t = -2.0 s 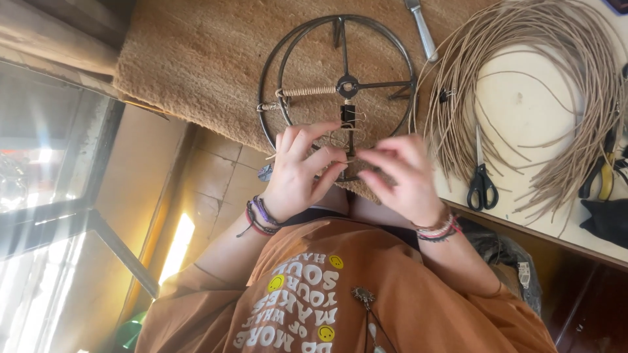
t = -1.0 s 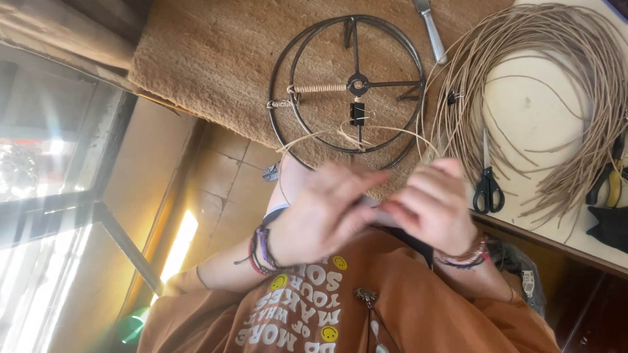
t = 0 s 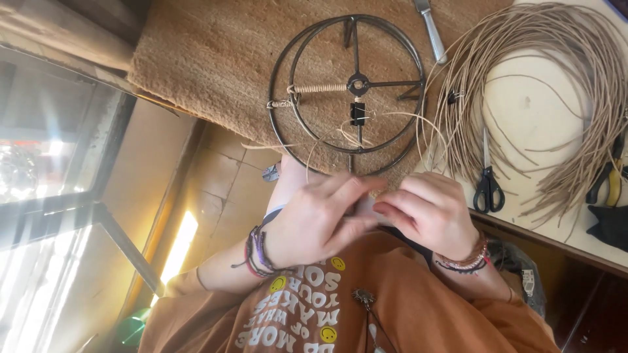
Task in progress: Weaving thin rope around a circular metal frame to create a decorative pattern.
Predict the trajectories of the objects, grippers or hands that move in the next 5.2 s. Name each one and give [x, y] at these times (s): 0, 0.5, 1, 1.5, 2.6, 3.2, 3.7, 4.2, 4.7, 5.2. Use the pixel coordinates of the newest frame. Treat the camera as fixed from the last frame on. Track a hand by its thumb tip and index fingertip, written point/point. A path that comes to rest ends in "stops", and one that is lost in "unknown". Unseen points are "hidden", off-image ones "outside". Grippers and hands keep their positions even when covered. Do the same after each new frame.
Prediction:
thin tan rope strand: [375, 195] [372, 234] [344, 147] [294, 134] [374, 145] [378, 162] [374, 152] [369, 156] [358, 172] [309, 134]
left hand: [380, 216]/[386, 183] [347, 198]/[339, 195] [221, 135]/[229, 129] [288, 139]/[293, 144] [330, 148]/[329, 144] [304, 149]/[301, 156] [305, 155]/[293, 163] [283, 146]/[294, 137] [294, 135]/[275, 129] [266, 132]/[276, 129]
right hand: [376, 202]/[380, 200] [401, 190]/[409, 190] [432, 182]/[434, 180] [382, 177]/[378, 168] [444, 129]/[446, 145] [467, 155]/[477, 179] [470, 162]/[474, 189] [454, 171]/[465, 193] [415, 183]/[424, 187] [393, 194]/[373, 183]

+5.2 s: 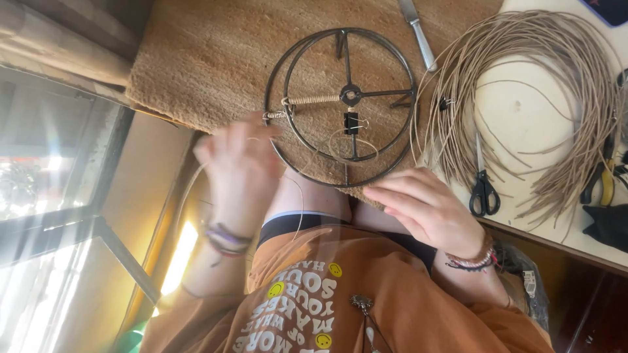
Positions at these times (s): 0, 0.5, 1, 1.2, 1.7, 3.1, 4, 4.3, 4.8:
thin tan rope strand: [304, 145] [368, 156] [369, 186] [360, 168] [362, 173] [374, 186] [342, 184] [333, 136] [331, 131]
black binder clip: [351, 123] [351, 123] [351, 123] [351, 123] [351, 123] [351, 123] [351, 123] [350, 126] [386, 131]
left hand: [262, 144]/[272, 140] [327, 154]/[324, 154] [364, 202]/[354, 180] [277, 159]/[266, 178] [248, 155]/[253, 164] [379, 214]/[375, 197] [334, 134]/[339, 113] [326, 135]/[338, 133] [314, 132]/[328, 135]
right hand: [388, 201]/[368, 191] [413, 153]/[414, 158] [383, 189]/[398, 181] [440, 166]/[441, 170] [464, 171]/[470, 175] [366, 200]/[390, 193] [369, 150]/[357, 149] [369, 124]/[356, 126] [390, 139]/[400, 124]

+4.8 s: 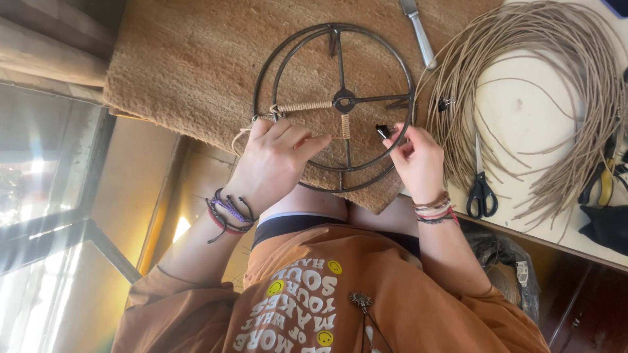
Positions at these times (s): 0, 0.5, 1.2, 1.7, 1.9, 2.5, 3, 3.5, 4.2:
circular metal frame: [343, 102] [343, 101] [347, 103] [345, 102] [345, 103] [331, 124] [331, 124] [331, 124] [336, 126]
thin tan rope strand: [326, 139] [336, 139] [360, 139] [359, 141] [342, 143] [372, 167] [329, 187] [353, 192] [343, 181]
black binder clip: [384, 131] [375, 122] stops
left hand: [307, 141]/[323, 144] [340, 176]/[332, 150] [361, 133]/[365, 114] [358, 142]/[352, 148] [319, 140]/[318, 163] [307, 159]/[286, 170] [301, 168]/[270, 179] [306, 154]/[297, 175] [323, 173]/[313, 173]
right hand: [387, 141]/[398, 124] [339, 141]/[334, 138] [402, 139]/[365, 144] [387, 140]/[384, 130] [383, 141]/[382, 120] [488, 160]/[479, 191] [356, 194]/[348, 203] [437, 210]/[423, 220] [358, 169]/[345, 160]

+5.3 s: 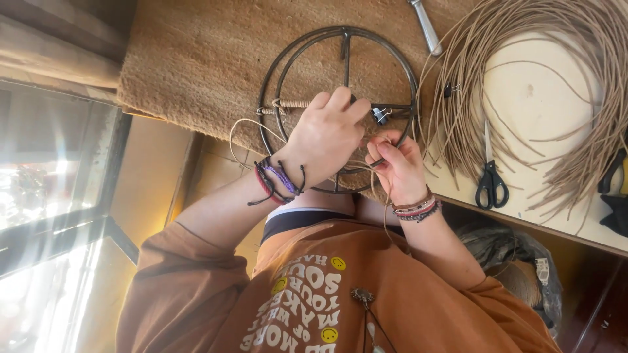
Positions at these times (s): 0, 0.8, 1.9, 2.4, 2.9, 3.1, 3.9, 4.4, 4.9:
thin tan rope strand: [363, 169] [350, 168] [345, 177] [347, 171] [358, 177] [359, 171] [350, 153] [342, 164] [343, 166]
left hand: [359, 142]/[350, 134] [325, 165]/[310, 173] [312, 153]/[313, 150] [337, 168]/[329, 170] [342, 168]/[332, 167] [341, 169]/[333, 169] [316, 133]/[314, 154] [319, 160]/[322, 157] [326, 153]/[319, 152]
right hand: [376, 145]/[372, 141] [387, 155]/[409, 165] [383, 150]/[357, 154] [341, 158]/[336, 156] [405, 139]/[381, 134] [393, 132]/[387, 134] [393, 133]/[387, 131] [401, 143]/[362, 140] [343, 151]/[340, 152]

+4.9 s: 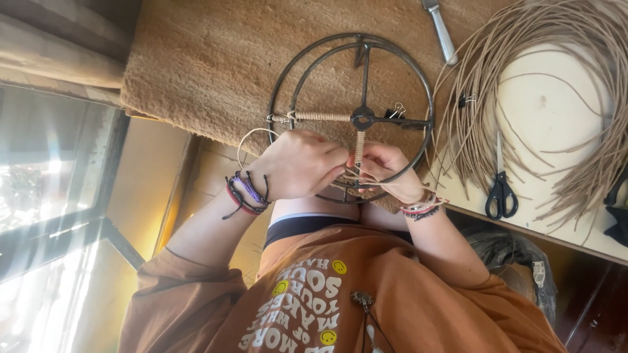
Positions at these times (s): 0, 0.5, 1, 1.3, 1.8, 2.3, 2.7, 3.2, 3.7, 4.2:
thin tan rope strand: [358, 178] [360, 178] [367, 180] [372, 177] [383, 182] [372, 177] [358, 170] [388, 176] [358, 177] [363, 181]
left hand: [344, 167]/[336, 164] [340, 177]/[337, 168] [367, 193]/[368, 167] [351, 184]/[363, 174] [395, 169]/[393, 146] [355, 177]/[353, 186] [326, 158]/[326, 176] [434, 127]/[430, 134] [327, 173]/[329, 174] [351, 179]/[338, 178]
right hand: [357, 161]/[353, 162] [358, 148]/[357, 154] [394, 143]/[390, 155] [434, 171]/[403, 157] [415, 148]/[405, 163] [412, 149]/[400, 161] [416, 156]/[366, 136] [406, 165]/[374, 181] [402, 165]/[371, 178] [353, 169]/[344, 165]

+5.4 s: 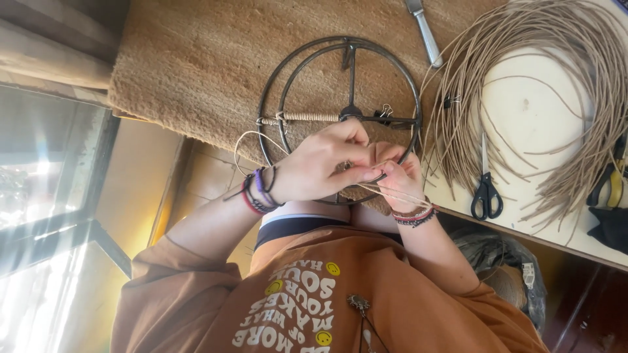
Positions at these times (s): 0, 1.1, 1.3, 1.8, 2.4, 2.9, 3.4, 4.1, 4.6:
circular metal frame: [350, 118] [345, 121] [345, 121] [342, 122] [343, 122] [344, 119] [346, 119] [348, 115] [345, 100]
thin tan rope strand: [369, 182] [350, 186] [352, 185] [350, 186] [349, 185] [348, 185] [349, 185] [355, 181] [356, 167]
black binder clip: [383, 114] [383, 114] [383, 114] [379, 119] [358, 150] [353, 156] [345, 157] [340, 148] [340, 148]
left hand: [377, 174]/[361, 174] [328, 182]/[311, 187] [335, 189]/[322, 187] [332, 190]/[323, 184] [333, 193]/[327, 184] [333, 190]/[326, 184] [329, 187]/[322, 185] [323, 177]/[299, 159] [316, 159]/[312, 154]
right hand: [385, 164]/[381, 165] [392, 166]/[356, 179] [389, 170]/[354, 180] [375, 130]/[380, 121] [370, 156]/[370, 154] [364, 159]/[367, 157] [362, 160]/[363, 159] [400, 149]/[389, 135] [383, 198]/[379, 175]

